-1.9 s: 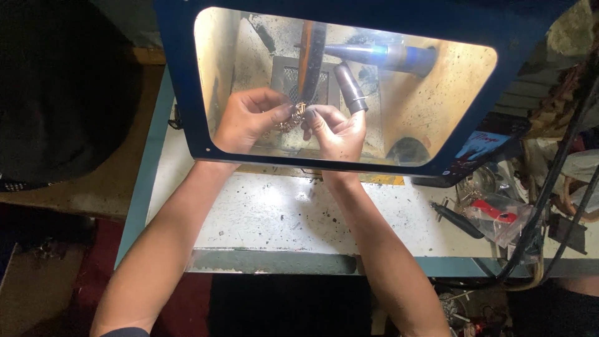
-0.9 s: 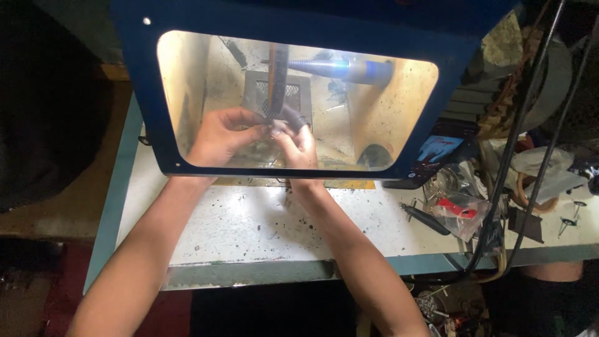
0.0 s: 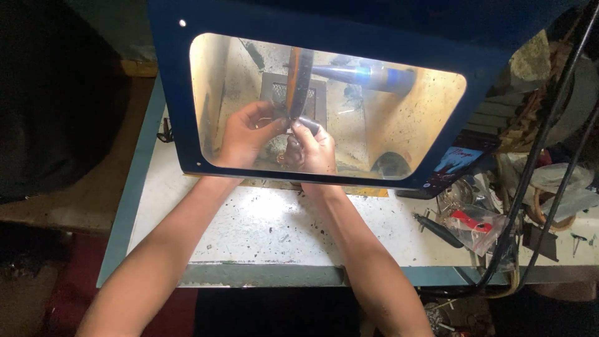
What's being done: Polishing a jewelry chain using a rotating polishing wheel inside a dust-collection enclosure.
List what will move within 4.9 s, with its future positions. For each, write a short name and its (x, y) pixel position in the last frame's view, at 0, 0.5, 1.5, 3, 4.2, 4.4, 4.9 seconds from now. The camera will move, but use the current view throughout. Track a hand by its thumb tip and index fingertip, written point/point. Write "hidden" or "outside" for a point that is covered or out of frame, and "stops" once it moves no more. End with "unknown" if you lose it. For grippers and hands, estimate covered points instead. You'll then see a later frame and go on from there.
left hand: (289, 124)/(282, 105) (291, 123)/(282, 104) (286, 127)/(274, 108) (286, 142)/(287, 123) (280, 128)/(277, 120) (283, 129)/(278, 121) (278, 123)/(274, 103)
right hand: (293, 120)/(292, 124) (290, 119)/(293, 124) (287, 130)/(285, 126) (285, 137)/(284, 140) (280, 133)/(277, 146) (284, 132)/(277, 145) (294, 121)/(289, 132)

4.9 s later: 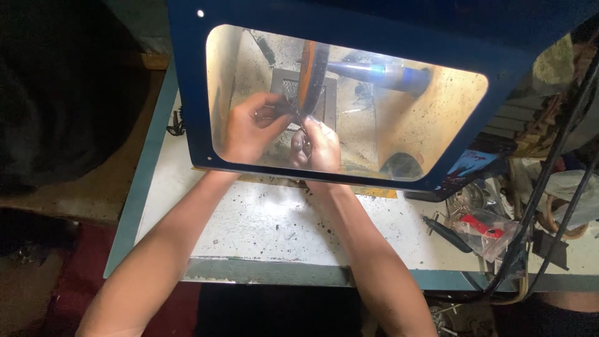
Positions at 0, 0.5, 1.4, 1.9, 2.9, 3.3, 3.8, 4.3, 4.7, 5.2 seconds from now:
left hand: (289, 119)/(286, 99) (292, 117)/(287, 97) (296, 123)/(287, 104) (296, 115)/(287, 100) (295, 110)/(287, 96) stops
right hand: (305, 118)/(300, 128) (303, 117)/(294, 122) (300, 127)/(287, 127) (304, 118)/(294, 124) (300, 121)/(287, 126) (298, 116)/(285, 124) (297, 116)/(285, 122) (295, 115)/(286, 121) (292, 120)/(289, 124) (295, 121)/(291, 123)

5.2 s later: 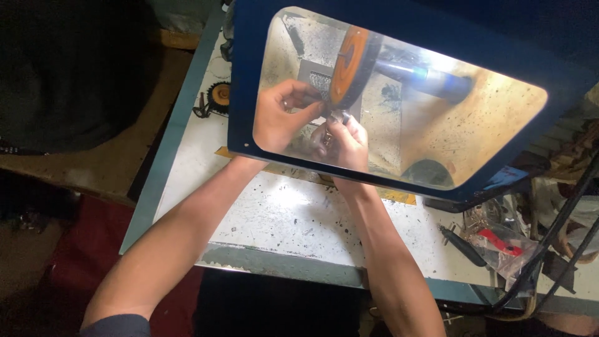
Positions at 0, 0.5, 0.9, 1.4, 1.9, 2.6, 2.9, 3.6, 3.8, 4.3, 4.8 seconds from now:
rose-gold chain bracelet with plate: (331, 118) (326, 128) (298, 193) (309, 214) (309, 214) (309, 214) (309, 214) (309, 214) (309, 214) (309, 214) (300, 199)
small rotary brush on a mandrel: (200, 111) (200, 111) (198, 129) (194, 159) (347, 276) hidden hidden outside stops
left hand: (328, 102)/(318, 87) (286, 141)/(287, 129) (213, 124)/(210, 109) (212, 160)/(210, 154) (346, 278)/(351, 276) (374, 316)/(375, 268) (283, 258)/(278, 222) (239, 239)/(241, 226) (237, 235)/(239, 219) (270, 222)/(277, 207) (294, 195)/(308, 187)
right hand: (330, 116)/(325, 117) (316, 139)/(316, 145) (306, 220)/(314, 208) (340, 232)/(346, 209) (347, 274)/(362, 255) (442, 303)/(451, 295) (562, 312)/(567, 315) (577, 294)/(598, 295) (591, 319)/outside (436, 286)/(447, 278) (306, 226)/(322, 210)

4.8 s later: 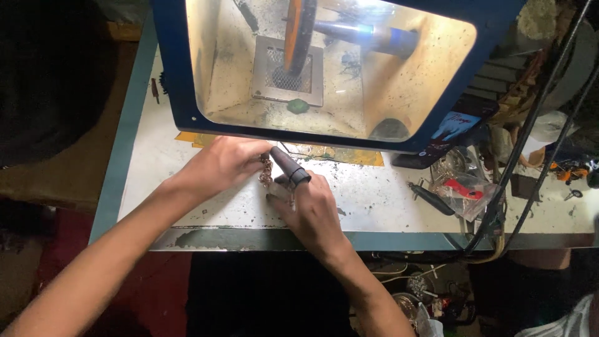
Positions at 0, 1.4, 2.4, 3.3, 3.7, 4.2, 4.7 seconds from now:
rose-gold chain bracelet with plate: (268, 173) (285, 75) (279, 89) (281, 100) (279, 99) (286, 88) (291, 88)
left hand: (257, 168)/(271, 158) (271, 58)/(269, 48) (256, 65)/(262, 63) (270, 79)/(270, 66) (277, 75)/(279, 66) (277, 72)/(278, 63) (282, 77)/(276, 63)
right hand: (270, 195)/(284, 177) (291, 83)/(293, 81) (291, 97)/(285, 90) (285, 115)/(279, 94) (274, 105)/(275, 86) (282, 83)/(279, 88) (285, 79)/(281, 82)

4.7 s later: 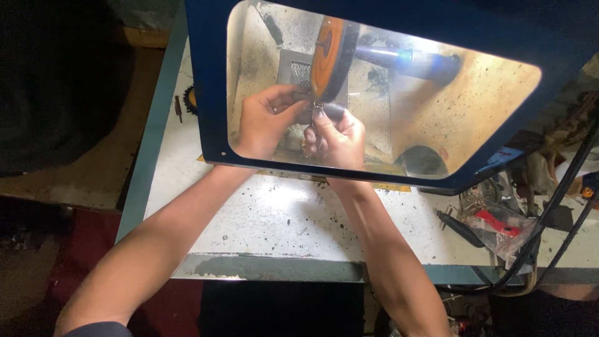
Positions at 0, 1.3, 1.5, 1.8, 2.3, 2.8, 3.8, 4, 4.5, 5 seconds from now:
left hand: (311, 102)/(305, 86) (311, 98)/(304, 84) (310, 98)/(304, 84) (312, 98)/(307, 85) (313, 99)/(307, 87) (307, 100)/(301, 86) (306, 102)/(299, 87) (308, 102)/(298, 84) (312, 103)/(302, 86) (304, 112)/(296, 95)
right hand: (315, 105)/(309, 107) (310, 114)/(305, 110) (312, 109)/(302, 112) (306, 116)/(303, 113) (313, 108)/(307, 113) (306, 108)/(302, 108) (309, 112)/(302, 107) (306, 118)/(299, 115) (317, 108)/(311, 110) (306, 121)/(302, 122)

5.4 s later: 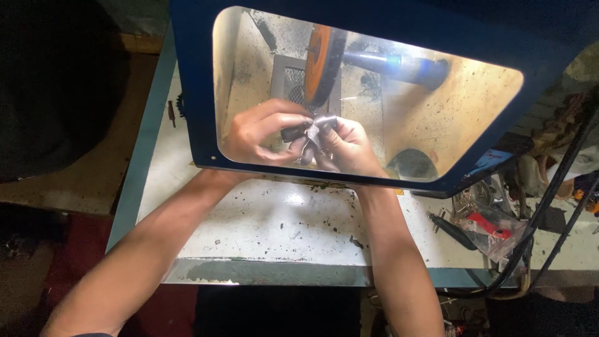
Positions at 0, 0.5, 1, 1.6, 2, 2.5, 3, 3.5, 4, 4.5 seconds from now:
rose-gold chain bracelet with plate: (314, 131) (310, 116) (309, 109) (314, 115) (308, 110) (302, 100) (301, 98) (301, 98) (283, 108) (275, 104)
green polishing compound lump: hidden hidden hidden hidden hidden hidden hidden hidden (311, 131) (307, 117)
left hand: (307, 134)/(310, 122) (298, 113)/(296, 98) (304, 108)/(291, 88) (308, 110)/(296, 95) (294, 104)/(286, 98) (290, 101)/(281, 105) (283, 99)/(276, 113) (285, 98)/(276, 113) (277, 102)/(286, 90) (273, 93)/(279, 89)
right hand: (312, 123)/(299, 132) (315, 120)/(310, 127) (314, 113)/(313, 118) (310, 116)/(311, 120) (310, 112)/(310, 112) (298, 106)/(302, 105) (294, 99)/(307, 112) (294, 101)/(314, 117) (311, 129)/(322, 112) (299, 122)/(326, 100)

